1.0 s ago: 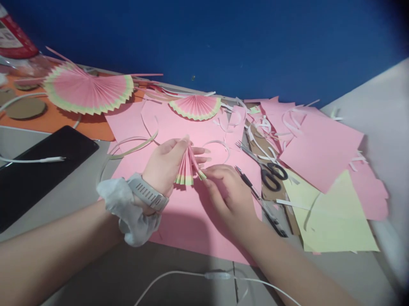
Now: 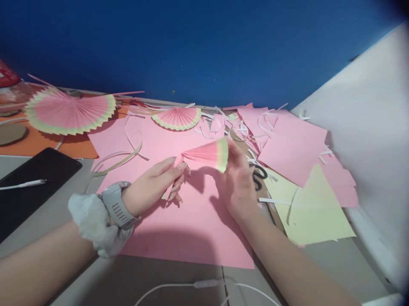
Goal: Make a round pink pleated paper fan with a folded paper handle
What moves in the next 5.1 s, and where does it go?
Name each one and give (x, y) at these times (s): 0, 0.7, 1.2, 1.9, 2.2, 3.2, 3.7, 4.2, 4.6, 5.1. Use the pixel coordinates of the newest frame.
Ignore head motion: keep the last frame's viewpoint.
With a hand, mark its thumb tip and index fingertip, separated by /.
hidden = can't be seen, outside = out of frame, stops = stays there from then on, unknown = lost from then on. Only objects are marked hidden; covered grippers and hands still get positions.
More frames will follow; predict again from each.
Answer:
pink pleated paper with yellow edge: (199, 156) (206, 162) (207, 167) (197, 179) (200, 188) (193, 185) (181, 177) (173, 177) stops
left hand: (189, 163)/(181, 183) (198, 175)/(202, 192) (196, 175)/(197, 194) (195, 176)/(201, 197) (198, 181)/(210, 193) (194, 159)/(199, 163) (182, 151)/(185, 155) (177, 149)/(185, 155) (170, 149)/(179, 155) (172, 151)/(187, 151)
right hand: (242, 164)/(226, 142) (202, 172)/(199, 172) (200, 177)/(195, 179) (200, 180)/(193, 184) (204, 182)/(197, 181) (204, 194)/(219, 166) (208, 181)/(207, 170) (204, 185)/(195, 183) (188, 192)/(180, 189) (188, 194)/(177, 192)

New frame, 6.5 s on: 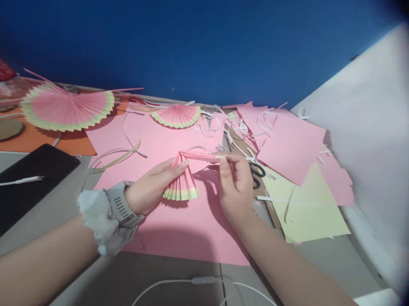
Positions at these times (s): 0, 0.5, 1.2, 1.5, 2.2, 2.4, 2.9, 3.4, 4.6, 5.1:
pink pleated paper with yellow edge: (187, 173) (193, 157) (194, 163) (193, 166) (189, 173) (189, 173) (211, 175) (184, 189) (185, 173) (180, 173)
left hand: (192, 161)/(198, 176) (192, 165)/(192, 173) (183, 164)/(183, 176) (183, 162)/(184, 174) (181, 157)/(182, 170) (181, 157)/(185, 167) (187, 166)/(192, 173) (184, 165)/(192, 165) (187, 159)/(191, 165) (183, 150)/(188, 158)
right hand: (223, 162)/(218, 158) (233, 160)/(227, 155) (226, 170)/(223, 163) (219, 177)/(217, 170) (204, 186)/(197, 179) (207, 186)/(200, 180) (220, 199)/(206, 158) (215, 210)/(204, 155) (225, 163)/(220, 154) (211, 166)/(207, 159)

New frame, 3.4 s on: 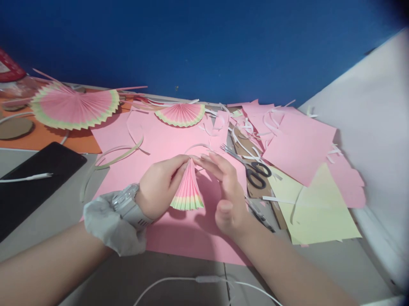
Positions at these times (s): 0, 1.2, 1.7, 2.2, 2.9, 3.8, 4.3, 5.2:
pink pleated paper with yellow edge: (188, 187) (190, 172) (184, 171) (176, 166) (176, 167) (178, 167) (182, 170) (175, 168)
left hand: (188, 164)/(196, 164) (192, 157)/(195, 163) (187, 148)/(192, 156) (177, 140)/(182, 152) (175, 143)/(185, 147) (178, 146)/(185, 146) unknown
right hand: (221, 208)/(210, 153) (230, 162)/(226, 152) (216, 165)/(212, 157) (207, 170)/(200, 162) (202, 173)/(194, 168) (202, 174)/(192, 167) (196, 180)/(196, 170) (176, 194)/(184, 174)

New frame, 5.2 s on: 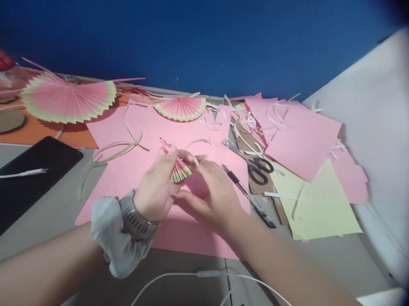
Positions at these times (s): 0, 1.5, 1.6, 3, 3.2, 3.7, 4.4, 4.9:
pink pleated paper with yellow edge: (176, 163) (188, 160) (188, 160) (186, 162) (185, 162) (190, 161) (196, 171) (196, 173)
left hand: (177, 146)/(191, 158) (199, 154)/(209, 159) (200, 155)/(213, 158) (199, 161)/(204, 164) (197, 160)/(201, 162) (201, 163)/(200, 164) (194, 176)/(199, 173) (191, 175)/(197, 170)
right hand: (177, 190)/(184, 169) (191, 184)/(205, 148) (197, 177)/(208, 151) (200, 172)/(202, 166) (200, 173)/(202, 167) (212, 168)/(211, 167) (214, 174)/(214, 155) (213, 176)/(216, 166)

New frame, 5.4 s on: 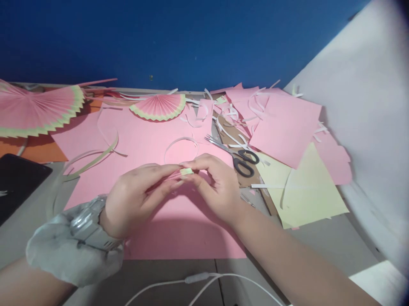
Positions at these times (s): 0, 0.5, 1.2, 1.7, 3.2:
pink pleated paper with yellow edge: (174, 175) (180, 176) (177, 179) (176, 180) (186, 168)
left hand: (177, 181)/(183, 171) (176, 184)/(181, 175) (169, 183)/(179, 182) (173, 184)/(178, 183) (177, 178)/(181, 175)
right hand: (186, 175)/(182, 171) (180, 178)/(193, 184) (173, 187)/(175, 168) (177, 182)/(170, 175) (207, 153)/(200, 159)

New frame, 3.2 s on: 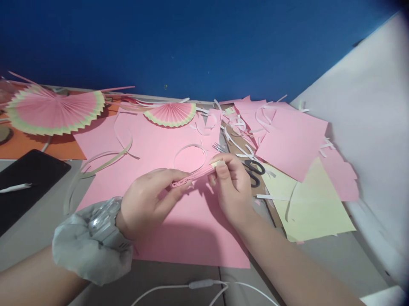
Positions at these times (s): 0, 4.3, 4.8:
pink pleated paper with yellow edge: (197, 174) (189, 169) (191, 176)
left hand: (188, 183)/(191, 180) (172, 182)/(171, 182) (183, 188)/(184, 197)
right hand: (219, 161)/(212, 166) (213, 156)/(213, 162) (208, 159)/(207, 166)

